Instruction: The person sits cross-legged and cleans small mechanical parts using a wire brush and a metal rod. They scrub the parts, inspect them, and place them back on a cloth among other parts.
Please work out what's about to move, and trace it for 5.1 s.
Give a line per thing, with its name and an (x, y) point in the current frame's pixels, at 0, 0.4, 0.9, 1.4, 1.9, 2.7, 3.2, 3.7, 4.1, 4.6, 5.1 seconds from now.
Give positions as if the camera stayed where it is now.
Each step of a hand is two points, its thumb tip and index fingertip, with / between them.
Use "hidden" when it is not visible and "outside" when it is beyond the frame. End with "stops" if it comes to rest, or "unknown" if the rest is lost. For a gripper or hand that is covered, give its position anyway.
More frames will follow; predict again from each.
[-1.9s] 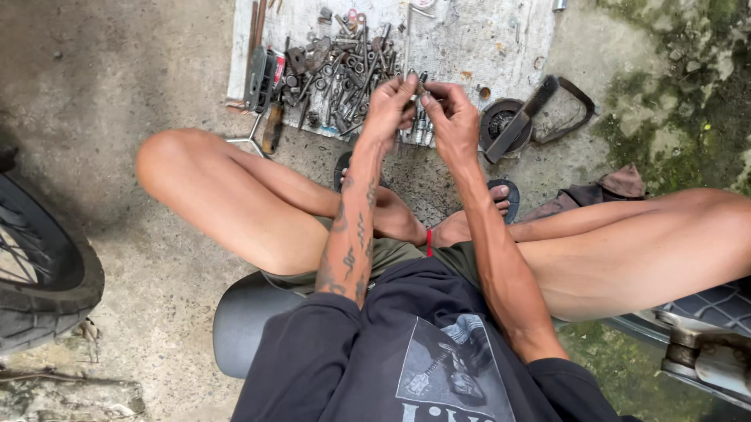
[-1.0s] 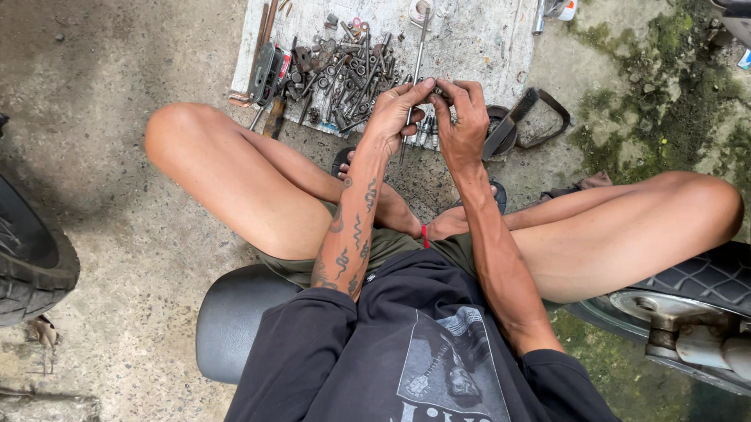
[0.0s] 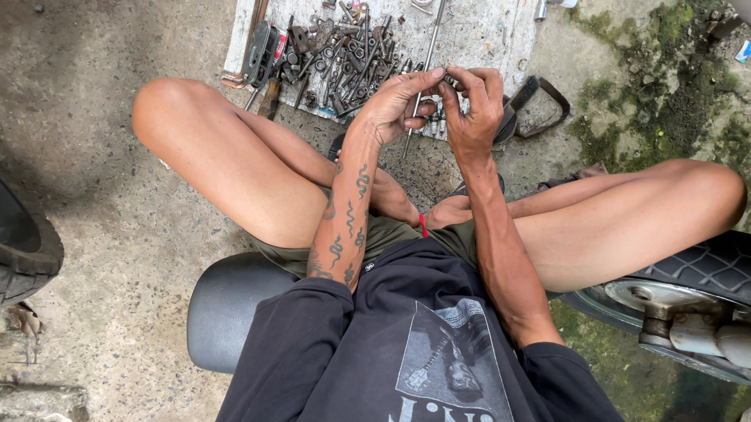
thin metal rod: (424, 77) (426, 77) (425, 74) (411, 99) (436, 97) (404, 126) (396, 124) (403, 122) (404, 124) (408, 124) (412, 125)
small dark metal nut: (451, 80) (450, 80) (448, 69) (443, 77) (493, 64) (451, 101) (452, 102) (457, 87) (452, 92) (459, 87) (460, 85)
left hand: (441, 73)/(445, 82) (441, 74)/(446, 82) (440, 67)/(446, 73) (438, 74)/(437, 81) (461, 90)/(431, 115) (438, 108)/(448, 119) (444, 108)/(432, 123) (448, 89)/(451, 97) (448, 88)/(453, 99) (455, 82)/(457, 95) (457, 82)/(457, 97)
right hand: (445, 79)/(453, 69) (445, 81)/(452, 66) (476, 69)/(471, 62) (439, 82)/(440, 66) (492, 64)/(489, 54) (452, 99)/(447, 94) (454, 103)/(451, 101) (484, 81)/(468, 78) (456, 75)/(460, 82) (463, 68)/(457, 74) (464, 65)/(472, 84)

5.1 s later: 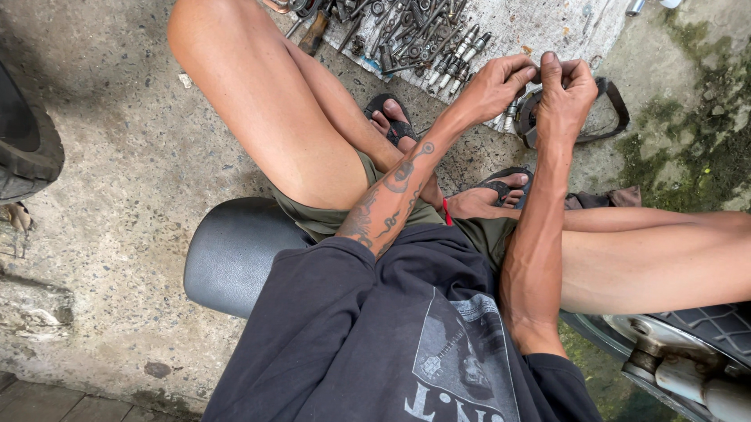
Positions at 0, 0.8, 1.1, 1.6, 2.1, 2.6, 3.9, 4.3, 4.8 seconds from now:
thin metal rod: (469, 105) (474, 97) (476, 96) (477, 100) (544, 78) (621, 58) (493, 92) (487, 91) (563, 66)
small dark metal nut: (537, 74) (540, 71) (540, 70) (540, 68) (551, 61) (571, 62) hidden (501, 77) (495, 74)
left hand: (536, 70)/(529, 86) (536, 71)/(535, 79) (539, 73)/(535, 78) (533, 70)/(533, 79) (548, 70)/(560, 64) (572, 70)/(582, 57) (504, 64)/(503, 56) (499, 79)/(497, 76) (493, 69)/(493, 67)
right hand: (550, 52)/(551, 76) (547, 53)/(549, 67) (551, 51)/(556, 80) (553, 60)/(540, 60) (552, 56)/(557, 54) (583, 64)/(574, 71) (538, 78)/(527, 67) (510, 64)/(506, 73) (533, 58)/(528, 51)

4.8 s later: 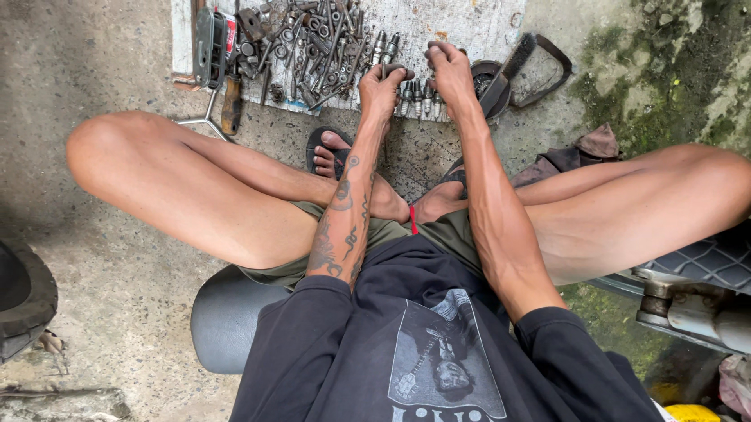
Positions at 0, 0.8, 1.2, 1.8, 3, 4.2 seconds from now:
thin metal rod: (444, 68) (391, 166) (381, 189) stops
small dark metal nut: (407, 74) (382, 37) (416, 51) (423, 58) (396, 33) (390, 37)
dark-handled wire brush: (506, 76) (506, 76) (503, 80) (554, 13) (419, 3) (409, 10)
left hand: (403, 71)/(403, 68) (384, 47)/(381, 37) (415, 65)/(421, 41) (419, 65)/(420, 49) (393, 42)/(393, 25) (388, 42)/(386, 34)
right hand: (434, 50)/(430, 41) (391, 146)/(394, 151) (458, 108)/(459, 140) (501, 72)/(526, 68) (401, 100)/(415, 82) (400, 100)/(411, 83)

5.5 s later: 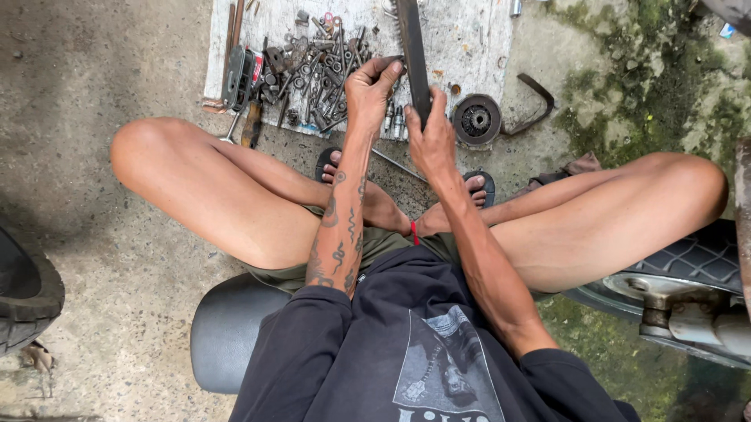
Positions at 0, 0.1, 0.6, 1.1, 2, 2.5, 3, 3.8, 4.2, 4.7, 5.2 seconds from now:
small dark metal nut: (401, 63) (398, 60) (392, 60) (390, 57) (393, 55) (398, 58) (415, 68) (431, 83) (417, 74) (404, 60) (403, 56)
dark-handled wire brush: (414, 53) (414, 56) (415, 55) (415, 57) (407, 62) (411, 58) (468, 54) (489, 49) (464, 57) (417, 47) (415, 55)
left hand: (400, 66)/(399, 60) (398, 66)/(396, 57) (390, 65)/(391, 55) (389, 61)/(389, 52) (393, 60)/(390, 52) (396, 62)/(395, 56) (410, 75)/(418, 64) (423, 90)/(434, 82) (416, 80)/(421, 69) (403, 69)/(401, 56) (403, 64)/(402, 53)
right hand: (411, 107)/(424, 92) (413, 99)/(425, 84) (416, 100)/(432, 84) (410, 107)/(428, 86) (402, 113)/(416, 98) (404, 109)/(418, 96) (431, 94)/(442, 95) (433, 91)/(448, 90) (465, 87)/(437, 86) (420, 95)/(424, 91) (417, 106)/(419, 105)

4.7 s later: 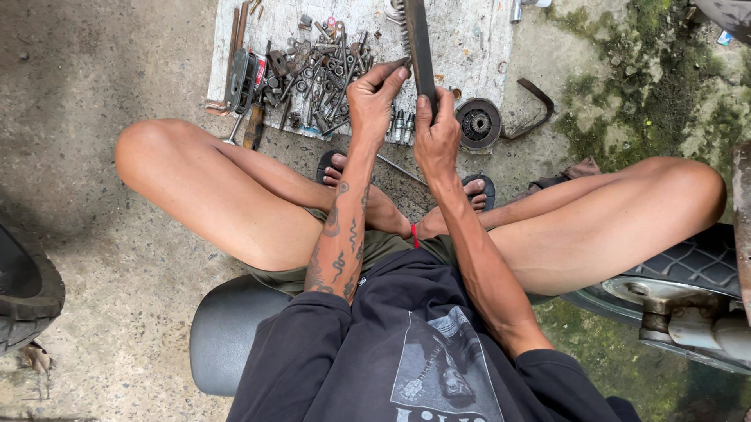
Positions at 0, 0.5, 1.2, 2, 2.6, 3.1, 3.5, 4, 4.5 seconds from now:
thin metal rod: (397, 168) (397, 168) (397, 168) (397, 168) (389, 160) (424, 97) (457, 99) (465, 96) (469, 92)
small dark metal nut: (407, 64) (406, 60) (409, 69) (393, 75) (383, 59) (372, 61) (398, 64) (395, 63) (393, 59)
dark-handled wire brush: (420, 52) (419, 59) (423, 61) (489, 115) (499, 107) stops
left hand: (406, 73)/(405, 60) (406, 68)/(405, 57) (409, 74)/(410, 67) (391, 77)/(390, 74) (385, 67)/(382, 57) (368, 61)/(369, 59) (392, 67)/(393, 59) (390, 64)/(390, 57) (389, 62)/(389, 54)
right hand: (423, 99)/(426, 94) (420, 109)/(422, 108) (421, 107)/(422, 105) (486, 124)/(486, 136) (410, 160)/(396, 158) (421, 111)/(413, 110) (452, 103)/(451, 104) (442, 96)/(442, 90) (442, 92)/(448, 96)

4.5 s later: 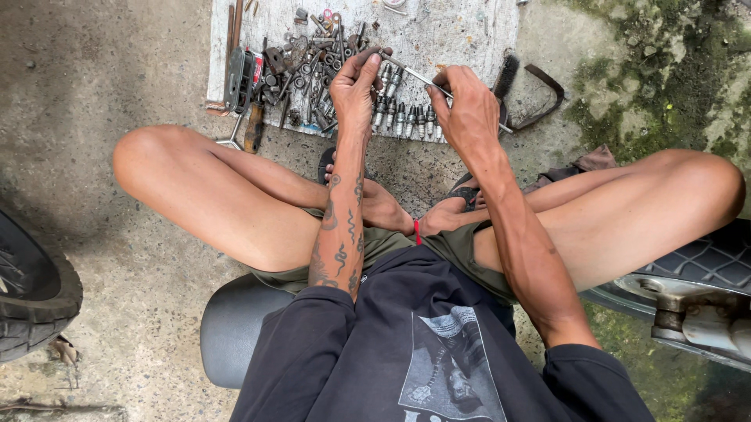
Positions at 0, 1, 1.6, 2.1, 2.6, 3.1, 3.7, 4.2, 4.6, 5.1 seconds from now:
thin metal rod: (447, 94) (441, 95) (428, 86) (434, 86) (420, 105) (419, 107) (396, 105) (379, 109) (386, 105) (393, 112)
dark-handled wire brush: (500, 95) (500, 95) (500, 95) (500, 95) (500, 95) (500, 95) (496, 97) (430, 47) (448, 31) (487, 9)
left hand: (378, 58)/(378, 49) (377, 54)/(377, 42) (375, 61)/(381, 52) (425, 100)/(432, 110) (416, 113)/(431, 121) (416, 102)/(437, 105) (400, 98)/(415, 91) (394, 89)/(407, 86) (395, 93)/(406, 85) (404, 95)/(419, 94)
right hand: (433, 87)/(439, 92) (426, 89)/(429, 91) (424, 83)/(432, 93) (433, 72)/(436, 79) (521, 39)/(524, 22) (481, 37)/(469, 67) (472, 117)/(504, 110) (445, 68)/(438, 89) (461, 56)/(459, 76) (468, 49)/(468, 53)

